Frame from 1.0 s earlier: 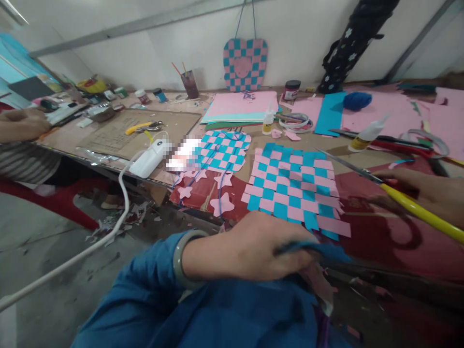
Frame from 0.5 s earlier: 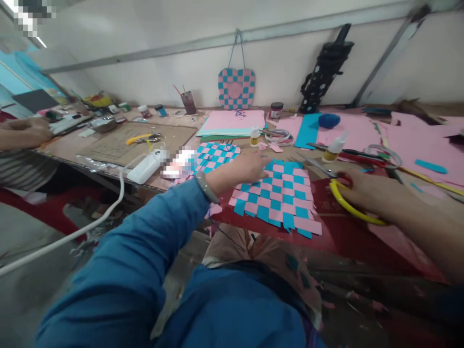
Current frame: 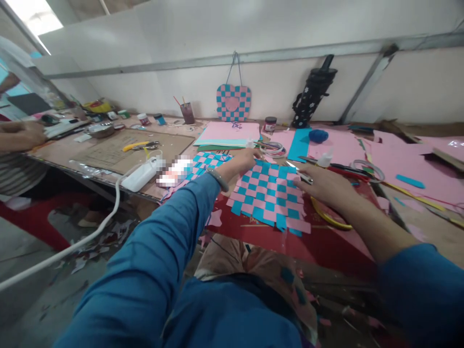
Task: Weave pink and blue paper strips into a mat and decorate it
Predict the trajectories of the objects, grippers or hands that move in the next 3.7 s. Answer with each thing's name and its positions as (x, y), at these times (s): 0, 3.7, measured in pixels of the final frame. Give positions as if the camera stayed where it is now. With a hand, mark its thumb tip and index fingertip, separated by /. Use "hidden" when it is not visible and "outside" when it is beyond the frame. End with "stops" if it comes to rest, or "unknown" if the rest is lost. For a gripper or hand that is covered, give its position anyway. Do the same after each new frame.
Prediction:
yellow-handled scissors: (316, 201) (315, 181)
small glue bottle with yellow label: (250, 147) (280, 127)

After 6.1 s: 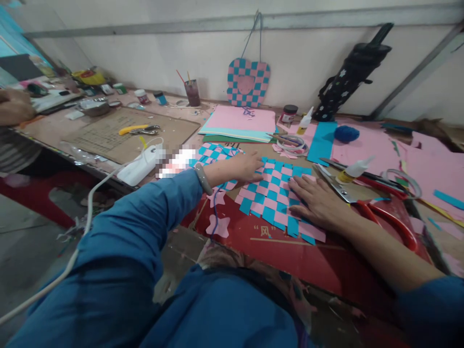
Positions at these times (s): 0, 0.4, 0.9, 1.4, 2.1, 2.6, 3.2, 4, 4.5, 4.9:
right hand: (287, 206)/(286, 184) (287, 204)/(286, 182) (271, 194)/(272, 176) (268, 188)/(270, 172) (278, 206)/(279, 182) (284, 218)/(284, 188) (286, 221)/(285, 188) (275, 233)/(273, 202) (276, 220)/(273, 194) (277, 203)/(281, 202)

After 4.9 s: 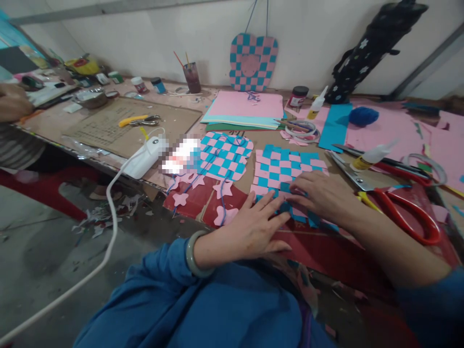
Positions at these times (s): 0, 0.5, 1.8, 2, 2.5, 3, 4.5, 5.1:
left hand: (291, 250)/(290, 215) (292, 252)/(288, 220) (292, 251)/(287, 221) (292, 250)/(287, 221) (291, 250)/(287, 221) (282, 228)/(276, 204) stops
right hand: (287, 193)/(291, 192) (285, 196)/(289, 197) (281, 193)/(276, 188) (281, 194)/(276, 188) (281, 195)/(275, 188) (280, 197)/(274, 189) (309, 197)/(305, 196) (325, 180)/(322, 178)

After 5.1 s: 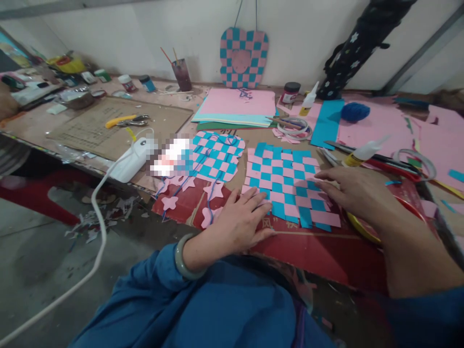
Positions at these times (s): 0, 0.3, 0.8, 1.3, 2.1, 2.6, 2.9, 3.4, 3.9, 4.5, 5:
left hand: (275, 232)/(271, 206) (276, 233)/(271, 206) (275, 232)/(272, 206) (276, 232)/(272, 206) (278, 232)/(273, 206) (276, 232)/(272, 206) (277, 232)/(272, 206) (276, 232)/(273, 205) (275, 231)/(275, 205) (264, 213)/(258, 180) (266, 216)/(257, 178)
right hand: (317, 179)/(314, 177) (292, 181)/(289, 167) (286, 176)/(283, 162) (287, 161)/(282, 152) (250, 172)/(250, 156) (256, 167)/(257, 148) (278, 165)/(284, 147) (279, 166)/(280, 147) (264, 184)/(264, 161) (253, 201)/(252, 172) (261, 211)/(256, 176)

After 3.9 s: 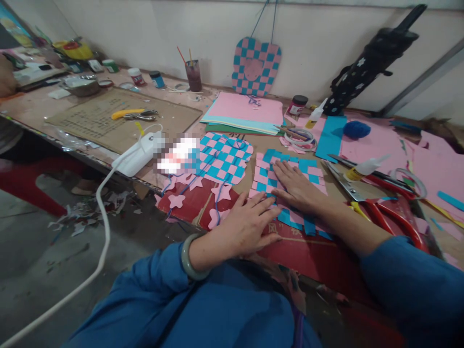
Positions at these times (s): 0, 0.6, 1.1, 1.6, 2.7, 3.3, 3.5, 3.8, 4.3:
square pink and blue woven mat: (291, 191) (291, 191) (291, 191) (291, 191) (292, 187) (292, 180) (290, 174) (301, 153) (329, 142)
left hand: (281, 237)/(281, 211) (273, 218)/(269, 185) (275, 221)/(268, 184) (276, 221)/(269, 187) (274, 221)/(272, 194) (266, 195)/(266, 199) (267, 192)/(270, 194) (271, 196)/(273, 172) (261, 175)/(256, 161)
right hand: (270, 190)/(270, 167) (258, 205)/(259, 177) (266, 215)/(262, 181) (314, 199)/(311, 172) (323, 221)/(319, 218) (311, 207)/(313, 193) (296, 206)/(298, 189) (334, 154)/(335, 154) (376, 134)/(365, 126)

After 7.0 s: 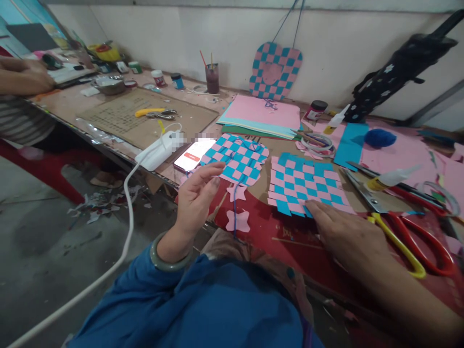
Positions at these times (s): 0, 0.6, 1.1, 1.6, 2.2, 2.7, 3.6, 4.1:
square pink and blue woven mat: (306, 187) (300, 194) (300, 194) (300, 194) (300, 194) (300, 194) (300, 194) hidden
woven heart hanging with yarn and stars: (238, 159) (238, 159) (238, 159) (238, 159) (233, 161) (232, 163) (296, 158) hidden
left hand: (218, 179)/(223, 172) (210, 181)/(216, 178) (202, 178)/(207, 174) (196, 175)/(199, 165) (204, 183)/(207, 176) (206, 184)/(210, 177) (234, 168)/(238, 168) (232, 219)/(234, 209)
right hand: (327, 216)/(311, 203) (290, 229)/(289, 201) (294, 225)/(292, 193) unknown

